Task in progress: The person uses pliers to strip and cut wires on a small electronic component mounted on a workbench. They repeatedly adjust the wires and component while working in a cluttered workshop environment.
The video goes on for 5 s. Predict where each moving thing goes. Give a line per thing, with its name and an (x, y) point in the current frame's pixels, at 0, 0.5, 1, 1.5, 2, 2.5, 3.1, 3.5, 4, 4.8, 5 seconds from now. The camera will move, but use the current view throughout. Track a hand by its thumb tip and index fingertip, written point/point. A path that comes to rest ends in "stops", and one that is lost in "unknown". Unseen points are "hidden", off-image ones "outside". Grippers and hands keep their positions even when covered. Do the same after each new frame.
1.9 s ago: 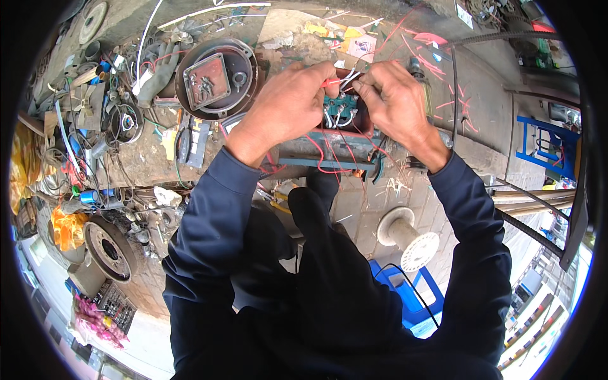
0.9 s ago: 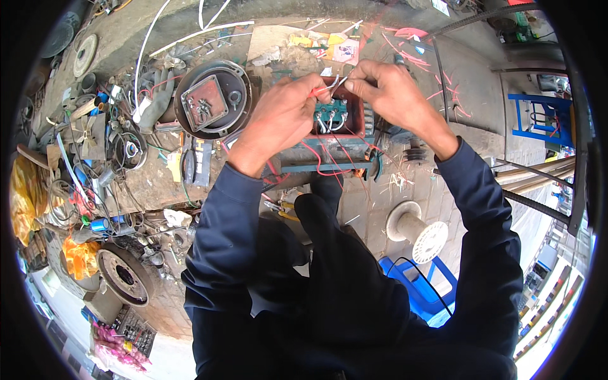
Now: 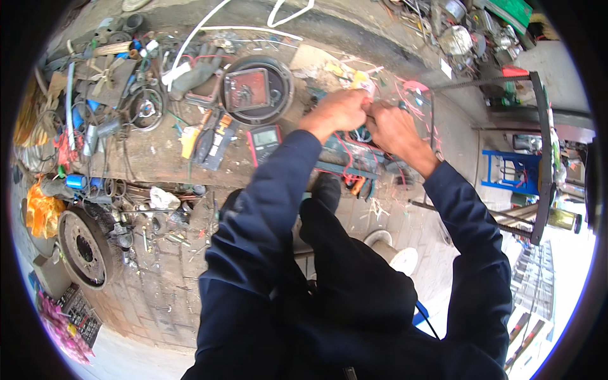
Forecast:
red multimeter probe: (367, 101) hidden hidden hidden hidden (360, 104) (359, 103) (357, 102) (349, 97) stops
thin red wire: hidden hidden hidden hidden hidden hidden hidden hidden (414, 85) (424, 71) (419, 65)
left hand: (355, 109)/(363, 105) (370, 112)/(367, 104) (369, 111)/(365, 105) (368, 112)/(365, 105) (366, 117)/(367, 103) (351, 108)/(357, 109) (348, 108)/(355, 111) (350, 106)/(357, 110) (344, 104)/(351, 108) (358, 111)/(361, 107) (361, 107)/(363, 105)
right hand: (372, 120)/(375, 116) (376, 115)/(379, 110) (374, 113)/(378, 108) (375, 114)/(377, 108) (373, 117)/(376, 112) (367, 120)/(369, 118) (370, 120)/(370, 116) (368, 121)/(371, 119) (372, 119)/(373, 119) (381, 99)/(378, 104) (380, 104)/(376, 111)

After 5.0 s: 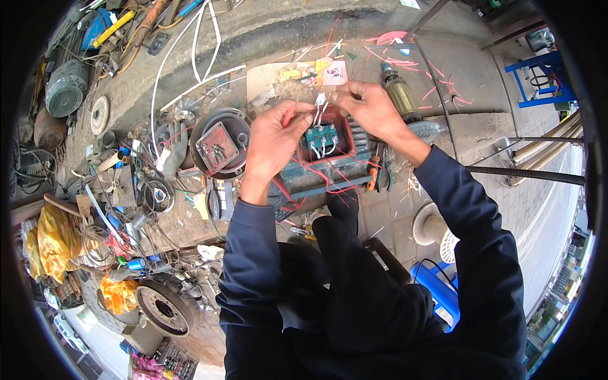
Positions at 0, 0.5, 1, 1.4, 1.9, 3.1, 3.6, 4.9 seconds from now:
red multimeter probe: (288, 116) (271, 149) (293, 148) (305, 148) (308, 153) hidden hidden hidden
black multimeter probe: hidden (378, 145) (378, 145) (371, 146) (417, 81) (368, 102) (355, 102) (381, 94)
left hand: (309, 117)/(312, 111) (278, 148)/(279, 155) (293, 154)/(294, 143) (306, 152)/(307, 142) (311, 151)/(312, 144) (312, 148)/(316, 143) (313, 148)/(316, 144) (322, 159)/(321, 149)
right hand: (334, 96)/(339, 103) (371, 117)/(373, 119) (385, 170)/(386, 165) (374, 146)/(373, 138) (417, 86)/(406, 71) (349, 105)/(352, 102) (335, 105)/(344, 100) (364, 93)/(373, 94)

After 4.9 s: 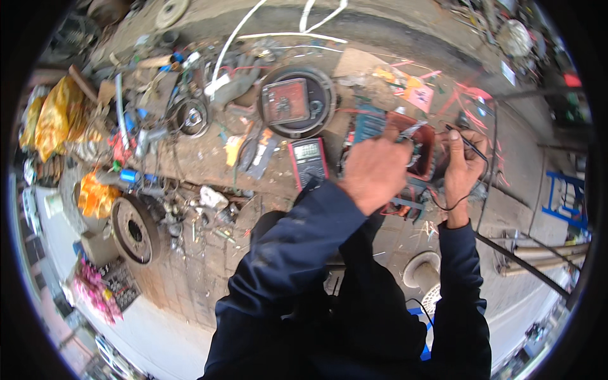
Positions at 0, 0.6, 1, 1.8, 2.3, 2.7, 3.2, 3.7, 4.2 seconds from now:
red multimeter probe: hidden (386, 115) (410, 118) (413, 118) (416, 121) (417, 124) (406, 119) (395, 112) (387, 105)
black multimeter probe: (466, 142) (441, 169) (443, 181) (443, 181) (443, 181) (443, 181) hidden hidden hidden
thin red wire: (473, 77) (473, 77) (471, 86) (464, 96) (468, 108) (472, 133) (461, 112) (457, 89) (459, 79)
left hand: (392, 167)/(396, 158) (397, 121)/(396, 116) (416, 129)/(410, 119) (419, 132)/(413, 125) (420, 133)/(414, 129) (422, 132)/(419, 129) (411, 131)/(412, 120) (405, 132)/(398, 123) (396, 127)/(384, 117)
right hand: (454, 132)/(459, 137) (451, 165)/(447, 158) (440, 127)/(442, 119) (439, 126)/(439, 126) (445, 137)/(442, 126) (453, 148)/(444, 136) (432, 158)/(434, 146) (429, 157)/(429, 148) (426, 146)/(423, 139)

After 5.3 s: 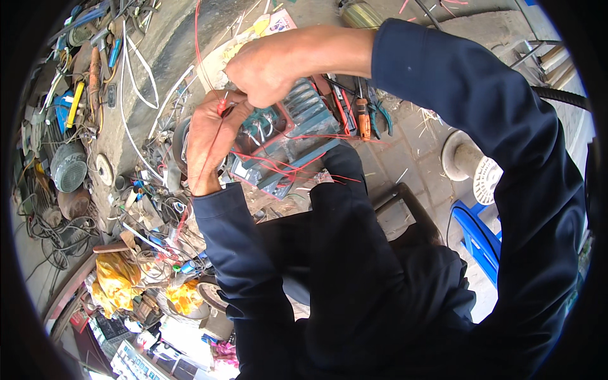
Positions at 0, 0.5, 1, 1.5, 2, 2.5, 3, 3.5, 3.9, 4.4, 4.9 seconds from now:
red multimeter probe: (222, 105) (249, 96) (266, 77) (266, 69) (270, 64) (269, 62) (267, 66) (265, 71) (265, 72) (266, 72) hidden
thin red wire: (198, 33) (281, 26) (304, 4) outside outside outside outside outside outside (293, 5) hidden
left hand: (249, 107)/(246, 102) (255, 104)/(255, 93) (261, 90)/(266, 84) (258, 92)/(263, 84) (262, 91)/(270, 77) (262, 88)/(268, 73) (258, 87)/(259, 83) (256, 92)/(259, 90) (259, 90)/(257, 92) (269, 88)/(267, 87) (291, 69)/(283, 63)
right hand: (260, 96)/(265, 92) (287, 98)/(288, 95) (288, 101)/(290, 98) (294, 91)/(299, 88) (296, 85)/(298, 86) (281, 91)/(283, 87) (271, 77)/(272, 66) (273, 71)/(278, 62) (279, 64)/(285, 57) (291, 56)/(294, 51) (289, 50)/(281, 35)

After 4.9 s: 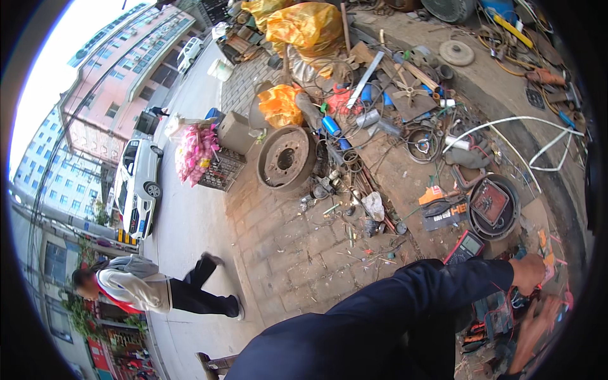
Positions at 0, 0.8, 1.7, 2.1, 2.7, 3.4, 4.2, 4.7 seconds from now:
left hand: (525, 291)/(529, 283) (528, 292)/(530, 284) (527, 292)/(530, 284) (527, 292)/(530, 284) (535, 291)/(537, 286) (533, 268)/(531, 264) (532, 270)/(534, 264) (530, 268)/(527, 265)
right hand: (539, 302)/(547, 296) (535, 299)/(539, 296) (534, 301)/(538, 298) (533, 301)/(538, 299) (527, 304)/(534, 291) (511, 362)/(511, 361) (491, 328)/(496, 327) (495, 324)/(497, 327)

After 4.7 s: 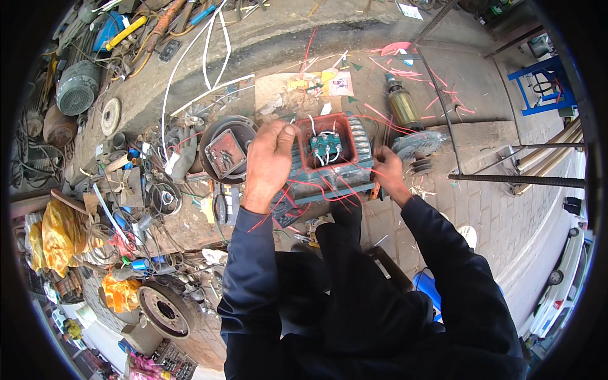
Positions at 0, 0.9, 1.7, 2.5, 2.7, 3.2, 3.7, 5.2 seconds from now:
red multimeter probe: (291, 123) (292, 124) (283, 124) (277, 123) (283, 126) hidden hidden (297, 132)
black multimeter probe: (384, 142) (373, 141) (372, 137) (395, 138) (388, 148) hidden hidden hidden
left hand: (292, 130)/(291, 131) (307, 124)/(304, 117) (300, 121)/(299, 117) (296, 123)/(296, 120) (300, 123)/(299, 119) (323, 109)/(318, 112) (332, 107)/(330, 106) (314, 137)/(311, 136)
right hand: (369, 159)/(374, 156) (359, 151)/(359, 141) (354, 145)/(353, 140) (377, 145)/(375, 141) (381, 149)/(378, 151) (391, 139)/(385, 138) unknown

